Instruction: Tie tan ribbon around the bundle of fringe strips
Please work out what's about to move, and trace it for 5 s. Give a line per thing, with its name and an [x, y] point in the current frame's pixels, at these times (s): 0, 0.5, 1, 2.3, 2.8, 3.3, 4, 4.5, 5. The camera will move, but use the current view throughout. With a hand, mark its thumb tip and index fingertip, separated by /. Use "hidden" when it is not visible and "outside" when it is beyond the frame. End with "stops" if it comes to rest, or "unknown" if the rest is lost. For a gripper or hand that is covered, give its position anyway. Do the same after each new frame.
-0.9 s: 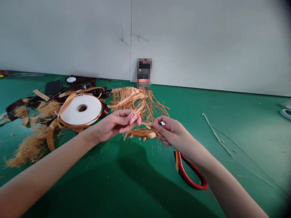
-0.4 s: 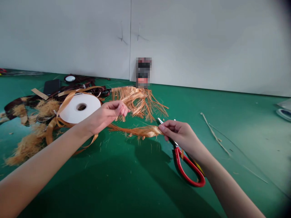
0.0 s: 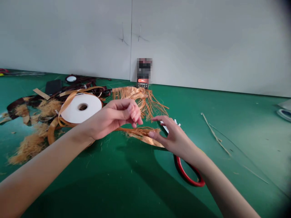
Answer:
tan satin ribbon with frayed end: [148, 139] [156, 123] [155, 126] [148, 122] [148, 122] [149, 119] [148, 122] stops
left hand: [138, 110]/[131, 118] [141, 89]/[137, 85] [159, 115]/[158, 111] [160, 127]/[157, 107] [160, 128]/[158, 107] [162, 128]/[157, 109] [160, 130]/[155, 109] [160, 129]/[155, 107] [161, 130]/[158, 106]
right hand: [148, 133]/[150, 123] [147, 93]/[145, 108] [158, 69]/[155, 86] [159, 114]/[153, 114] [158, 114]/[166, 124] [161, 110]/[160, 117] [170, 107]/[173, 111] [159, 110]/[163, 110] [172, 96]/[171, 106]

